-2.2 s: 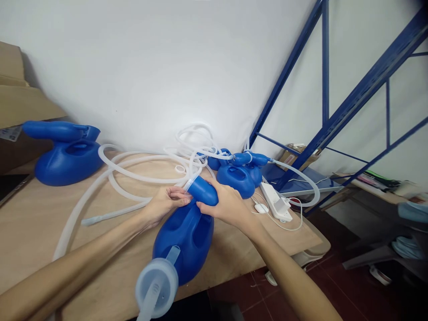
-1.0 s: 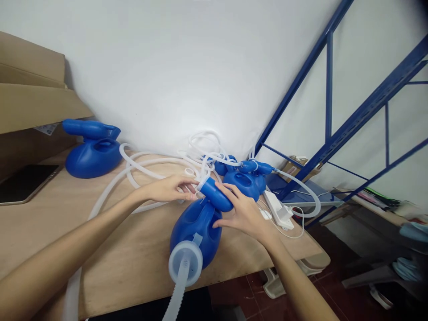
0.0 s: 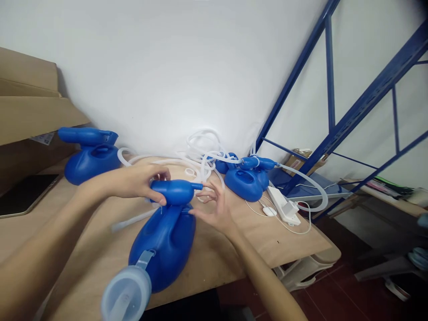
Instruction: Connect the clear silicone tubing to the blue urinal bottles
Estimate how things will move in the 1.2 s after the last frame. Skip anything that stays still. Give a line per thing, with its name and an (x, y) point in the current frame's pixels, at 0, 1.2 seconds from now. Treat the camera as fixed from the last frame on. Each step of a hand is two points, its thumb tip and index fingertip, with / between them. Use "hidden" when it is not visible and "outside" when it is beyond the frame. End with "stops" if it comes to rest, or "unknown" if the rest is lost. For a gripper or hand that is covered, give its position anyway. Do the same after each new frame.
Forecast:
blue urinal bottle with tube attached: (163, 247) (156, 241)
left hand: (171, 203)/(169, 184) (164, 195)/(170, 176)
right hand: (190, 209)/(199, 181) (190, 186)/(187, 182)

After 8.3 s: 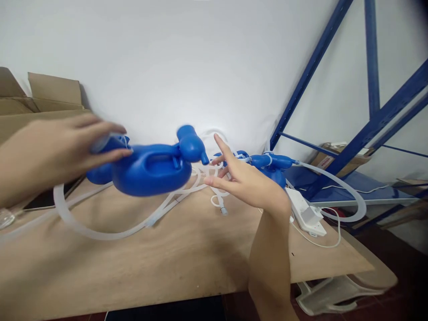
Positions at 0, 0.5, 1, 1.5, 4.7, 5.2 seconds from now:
blue urinal bottle with tube attached: (150, 170) (169, 139) (165, 144) (162, 147) (165, 151) (165, 151)
blue urinal receiver cup: (191, 145) (186, 126) (179, 132) (174, 137) stops
clear silicone tube: (94, 235) (116, 220) (122, 216) (127, 213) (100, 174) (100, 174)
blue urinal bottle: (102, 172) (102, 172) (102, 172) (102, 172) hidden (161, 217)
long blue urinal receiver cup: hidden (99, 138) (99, 138) (99, 138) hidden (149, 189)
left hand: (128, 153)/(127, 132) (161, 126)/(152, 119) unknown
right hand: (203, 180)/(213, 139) (213, 197)/(216, 190) (215, 207)/(219, 196) (218, 198)/(222, 193) (187, 186)/(182, 185) (190, 173)/(180, 163)

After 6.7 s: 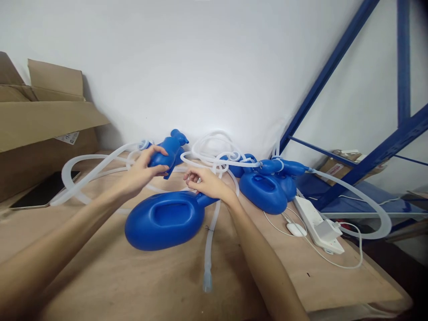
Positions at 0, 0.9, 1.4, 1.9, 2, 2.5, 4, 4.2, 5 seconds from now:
long blue urinal receiver cup: (166, 155) (165, 170) (166, 175) (163, 171) (163, 171) (174, 184) (185, 181) (172, 177) (168, 167)
white silicone ring: hidden (199, 165) (199, 170) (193, 169) (194, 169) (206, 182) (206, 174) (192, 175) (187, 160)
left hand: (173, 165)/(167, 157) (161, 190)/(181, 162) (161, 194)/(180, 169) (164, 189)/(177, 164) (165, 190)/(177, 164) (167, 199)/(186, 179) (189, 190)/(187, 165) (176, 188)/(177, 166) (174, 177)/(169, 154)
right hand: (187, 183)/(184, 181) (197, 176)/(192, 152) (193, 183)/(190, 158) (190, 180)/(186, 154) (190, 180)/(185, 156) (191, 177)/(171, 151) (199, 168)/(191, 169) unknown

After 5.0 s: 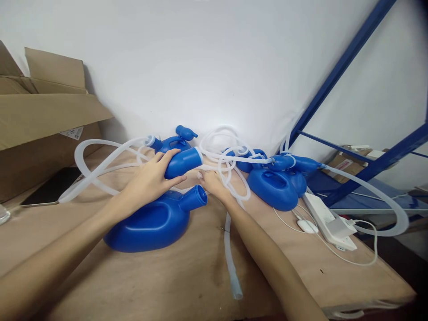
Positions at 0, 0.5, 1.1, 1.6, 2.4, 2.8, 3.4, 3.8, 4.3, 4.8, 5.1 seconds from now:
long blue urinal receiver cup: (181, 163) (177, 170) (179, 173) (179, 172) (179, 172) (179, 170) (178, 164) (176, 168) (177, 170) (177, 160) (174, 157)
white silicone ring: (199, 156) (191, 163) (195, 168) (195, 167) (196, 166) (195, 161) (193, 157) (190, 160) (191, 162) (194, 149) (191, 145)
white silicone ring: hidden (214, 181) (203, 197) (200, 194) hidden hidden hidden (201, 195) stops
left hand: (187, 174)/(180, 150) (181, 176)/(169, 163) (185, 181)/(179, 166) (185, 181)/(178, 165) (180, 181)/(181, 169) (184, 175)/(178, 165) (181, 173)/(178, 163) (182, 174)/(173, 165) (182, 176)/(172, 165) (181, 170)/(168, 149) (177, 169)/(167, 146)
right hand: (201, 177)/(198, 175) (203, 180)/(208, 182) (192, 209)/(188, 189) (195, 197)/(185, 192) (204, 245)/(168, 226) (206, 234)/(179, 240) (184, 225)/(157, 200) (202, 166)/(201, 152) (201, 186)/(195, 184) (208, 163)/(206, 159) (215, 164)/(203, 154)

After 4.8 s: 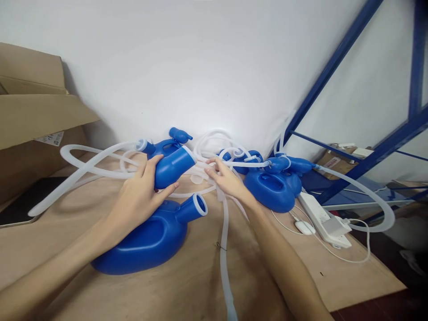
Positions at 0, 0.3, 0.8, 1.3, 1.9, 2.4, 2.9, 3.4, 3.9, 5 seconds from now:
blue urinal bottle: (142, 241) (142, 241) (142, 241) (142, 241) (142, 241) (134, 250) (137, 249) (137, 250) stops
long blue urinal receiver cup: (173, 168) (169, 165) (169, 167) (170, 168) (169, 170) (158, 184) (157, 183) (157, 185) stops
white silicone ring: (190, 155) (187, 151) (185, 155) (184, 154) (184, 155) (174, 168) (174, 164) (175, 166) (176, 166) (176, 170)
clear cap with strap: hidden (212, 183) (202, 200) (199, 211) (201, 220) (203, 224) (203, 226) (202, 222) (194, 209) (178, 214)
left hand: (177, 179)/(162, 155) (173, 178)/(160, 152) (173, 178)/(161, 157) (175, 180)/(162, 159) (176, 180)/(162, 162) (160, 197)/(151, 173) (159, 193)/(151, 171) (158, 195)/(151, 171) (160, 195)/(151, 172) (161, 196)/(153, 175)
right hand: (205, 168)/(203, 164) (213, 171)/(200, 160) (188, 186)/(190, 188) (189, 239)/(180, 196) (188, 223)/(181, 202) (195, 229)/(184, 212) (197, 232)/(184, 218) (193, 235)/(177, 213) (177, 213)/(187, 197) (174, 218)/(180, 218)

